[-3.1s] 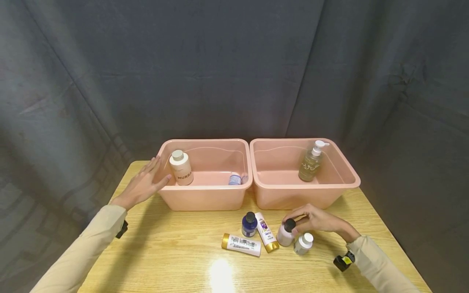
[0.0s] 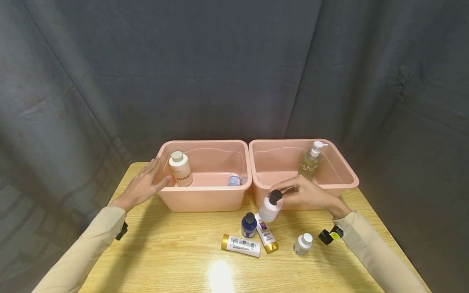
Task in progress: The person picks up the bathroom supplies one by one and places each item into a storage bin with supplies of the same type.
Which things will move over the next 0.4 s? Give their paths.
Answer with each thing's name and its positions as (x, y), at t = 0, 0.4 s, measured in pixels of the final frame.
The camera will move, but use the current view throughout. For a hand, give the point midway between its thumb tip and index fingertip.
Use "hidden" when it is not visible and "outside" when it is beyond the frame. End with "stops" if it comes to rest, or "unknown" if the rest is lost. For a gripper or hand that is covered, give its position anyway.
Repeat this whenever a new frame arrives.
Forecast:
right hand: (277, 201) (273, 193)

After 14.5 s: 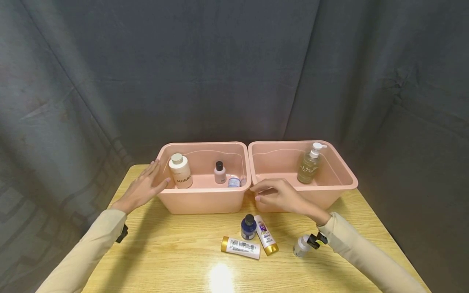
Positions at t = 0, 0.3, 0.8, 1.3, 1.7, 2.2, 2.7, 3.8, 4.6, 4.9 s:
small white pill bottle: (302, 246) (302, 246) (302, 246) (302, 246) (302, 246) (302, 246) (302, 246) (303, 245) (299, 241) (297, 238)
right hand: (256, 197) (260, 204) (267, 211) (275, 218) (282, 223) (290, 229) (298, 238) (312, 245) (307, 239) (305, 235)

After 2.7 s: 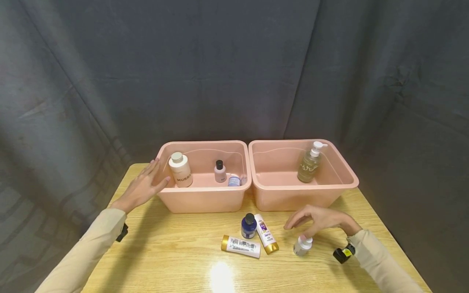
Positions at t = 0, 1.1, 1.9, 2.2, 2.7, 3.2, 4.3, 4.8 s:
small white pill bottle: (303, 245) (303, 244) (299, 240) (297, 237) (295, 233) (290, 226) (276, 206) (269, 200)
right hand: (298, 237) (312, 244) (307, 239) (305, 235) (303, 231) (296, 222) (283, 201) (275, 192)

